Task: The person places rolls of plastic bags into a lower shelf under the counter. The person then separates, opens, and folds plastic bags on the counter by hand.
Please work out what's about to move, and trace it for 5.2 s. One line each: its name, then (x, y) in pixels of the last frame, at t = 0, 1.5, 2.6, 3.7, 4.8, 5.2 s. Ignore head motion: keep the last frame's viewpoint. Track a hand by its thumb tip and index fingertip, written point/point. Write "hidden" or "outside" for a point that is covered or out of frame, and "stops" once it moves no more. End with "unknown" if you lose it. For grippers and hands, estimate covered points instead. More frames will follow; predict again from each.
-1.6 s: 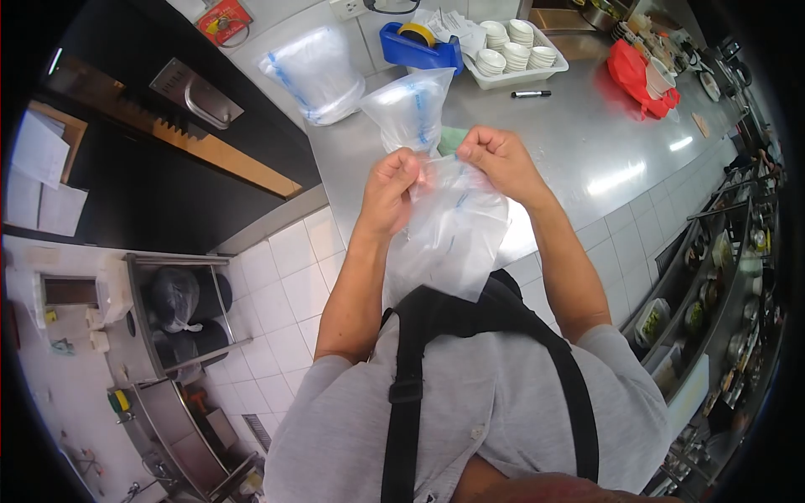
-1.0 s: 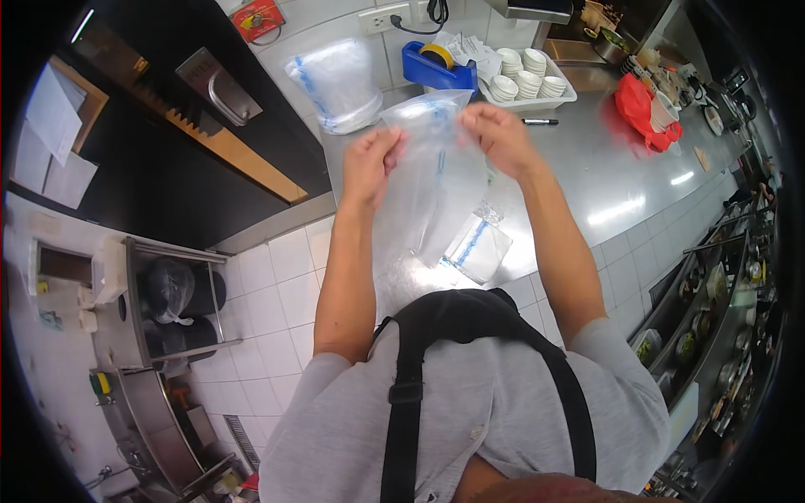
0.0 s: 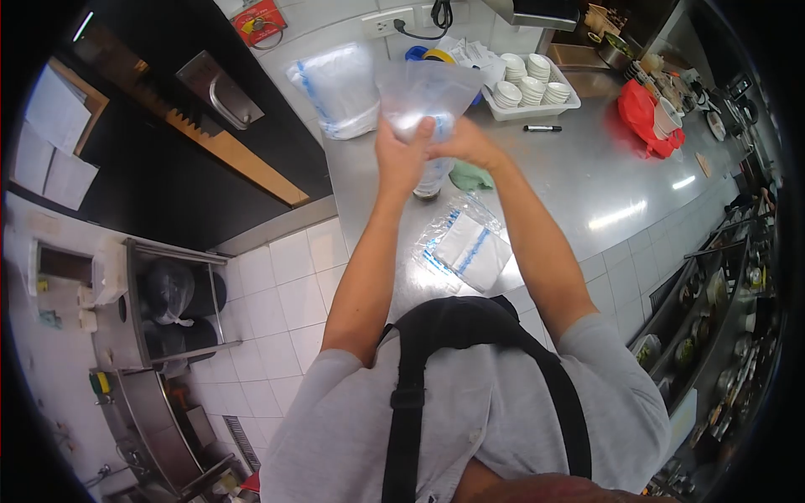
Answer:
clear plastic bag with blue print: (425, 103) (407, 130) (440, 141) (446, 137) stops
clear plastic bag with blue print: hidden hidden hidden (477, 253) (494, 243) (524, 200)
left hand: (429, 116)/(406, 99) (430, 160)/(407, 138) (455, 171)/(433, 139) (472, 228)/(467, 224) (496, 259)/(503, 235) (491, 268)/(498, 240)
right hand: (427, 153)/(422, 115) (404, 123)/(414, 105) (478, 270)/(483, 258) (493, 249)/(495, 247) (511, 215)/(508, 217) (561, 150)/(559, 150)

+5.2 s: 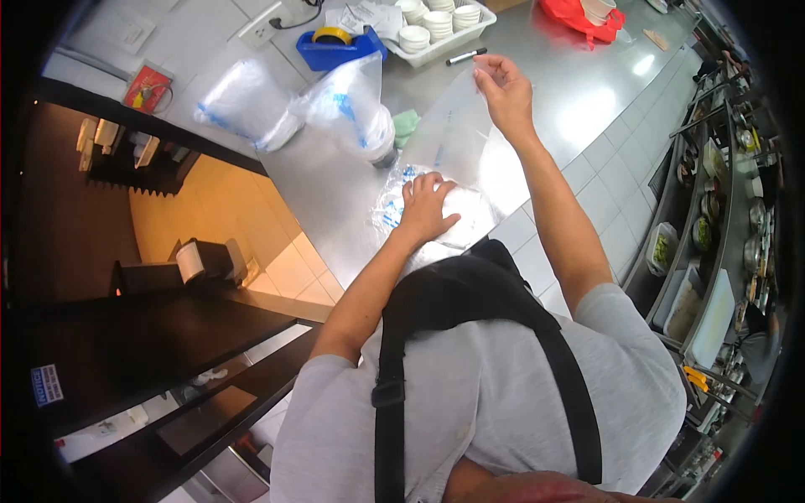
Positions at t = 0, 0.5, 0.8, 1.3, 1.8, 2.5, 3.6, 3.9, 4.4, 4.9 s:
clear plastic bag with blue print: (455, 136) (498, 191) (474, 215) (470, 245) (409, 277) (347, 90) (324, 115) (313, 112) (333, 109) (340, 122)
left hand: (457, 217)/(454, 187) (440, 148)/(414, 103) (422, 161)/(424, 148) (349, 201)/(357, 211) (336, 203)/(350, 205) (328, 137)/(332, 141) (362, 137)/(330, 126) (357, 111)/(323, 106) (363, 133)/(345, 121) (359, 152)/(342, 132)
right hand: (474, 67)/(472, 68) (438, 145)/(446, 140) (449, 153)/(450, 143) (428, 161)/(424, 164) (417, 175)/(417, 183) (358, 97)/(359, 104) (385, 105)/(385, 90) (339, 107)/(328, 111) (344, 141)/(340, 81) (344, 165)/(339, 112)

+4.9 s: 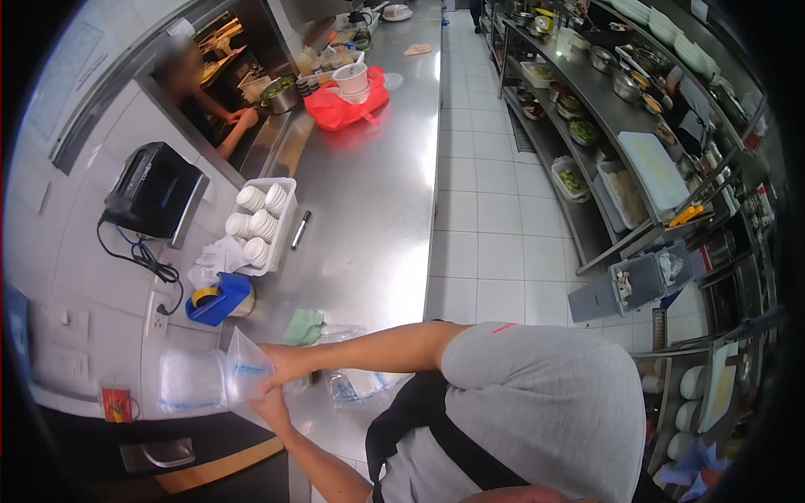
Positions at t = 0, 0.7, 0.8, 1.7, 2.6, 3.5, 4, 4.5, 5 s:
clear plastic bag with blue print: hidden hidden hidden hidden hidden (358, 370) (359, 355) (334, 335) (356, 381)
left hand: (276, 376)/(257, 370) (247, 367)/(235, 371) (252, 367)/(238, 372) (280, 380)/(262, 377) (295, 373)/(256, 373) (347, 363)/(341, 361) (355, 353)/(331, 346) (310, 366)/(293, 354) (304, 385)/(302, 385)
right hand: (269, 399)/(241, 365) (238, 349)/(232, 353) (243, 351)/(236, 352) (264, 388)/(254, 368) (319, 315)/(315, 311) (356, 354)/(355, 348) (351, 329)/(351, 328) (312, 266)/(316, 270) (297, 349)/(300, 350)

